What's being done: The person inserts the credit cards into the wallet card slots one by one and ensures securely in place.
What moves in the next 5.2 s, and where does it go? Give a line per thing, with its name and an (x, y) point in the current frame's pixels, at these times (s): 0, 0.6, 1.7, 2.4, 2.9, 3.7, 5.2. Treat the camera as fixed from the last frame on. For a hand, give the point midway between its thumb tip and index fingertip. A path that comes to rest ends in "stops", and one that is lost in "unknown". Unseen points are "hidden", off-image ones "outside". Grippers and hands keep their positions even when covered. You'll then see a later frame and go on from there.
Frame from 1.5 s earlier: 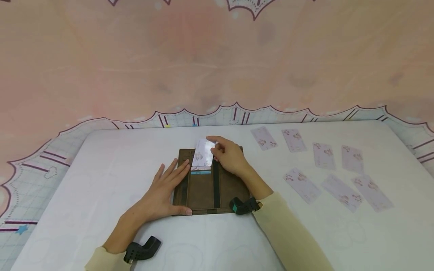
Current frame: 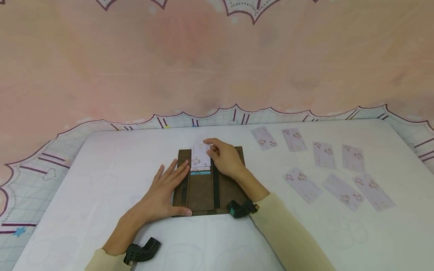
pale lilac floral card: (201, 156) (201, 158) (200, 160) (200, 161) (200, 163) stops
right hand: (201, 146) (201, 149) (201, 153) (202, 155) (202, 156) (203, 159) (202, 160)

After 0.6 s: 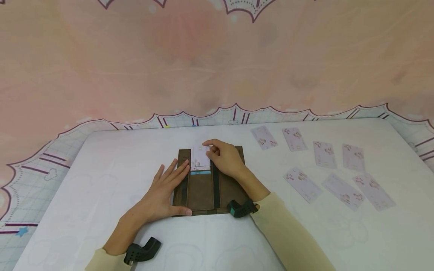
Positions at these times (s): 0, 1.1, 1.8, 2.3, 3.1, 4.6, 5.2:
right hand: (201, 148) (200, 153) (201, 154) (202, 156) (203, 159) (202, 159) (202, 154)

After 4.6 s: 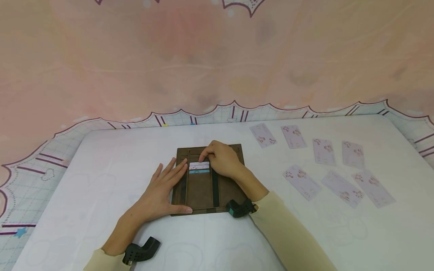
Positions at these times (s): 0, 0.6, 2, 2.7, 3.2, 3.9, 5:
pale lilac floral card: (302, 182) (302, 182) (302, 180) (299, 179) (299, 178) (302, 179) (262, 157)
right hand: (201, 158) (201, 152) (286, 174) (291, 176) (289, 176) (289, 169) (263, 145)

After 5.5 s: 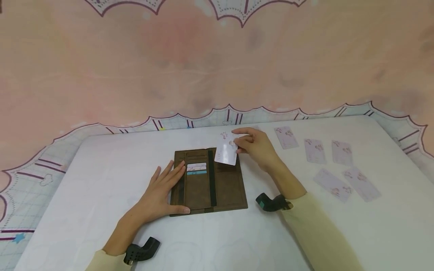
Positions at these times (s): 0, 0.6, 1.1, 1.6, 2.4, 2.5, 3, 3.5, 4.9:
pale lilac floral card: (227, 148) (204, 144) (200, 145) (200, 148) (199, 150) (199, 150) (198, 151) (198, 152) (197, 155)
right hand: (230, 137) (209, 135) (206, 136) (204, 139) (203, 141) (203, 141) (200, 142) (198, 143) (197, 147)

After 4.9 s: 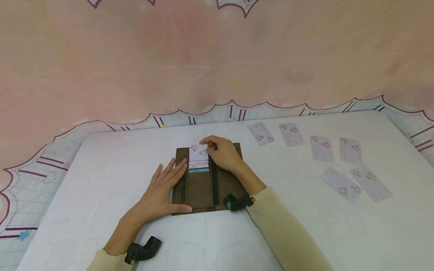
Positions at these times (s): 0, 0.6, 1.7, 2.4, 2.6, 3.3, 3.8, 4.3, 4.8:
right hand: (200, 145) (200, 146) (199, 148) (198, 149) (198, 149) (196, 152) stops

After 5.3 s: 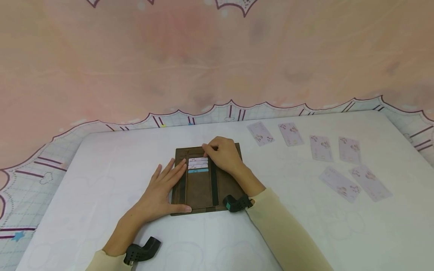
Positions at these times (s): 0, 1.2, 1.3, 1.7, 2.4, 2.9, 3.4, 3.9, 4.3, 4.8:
pale lilac floral card: (260, 134) (260, 134) (260, 134) (260, 134) (260, 133) (258, 132) (259, 131) (258, 139) (258, 142) (249, 139)
right hand: (200, 152) (206, 142) (210, 139) (239, 126) (252, 128) (251, 128) (251, 129) (255, 130) (254, 133) (252, 128)

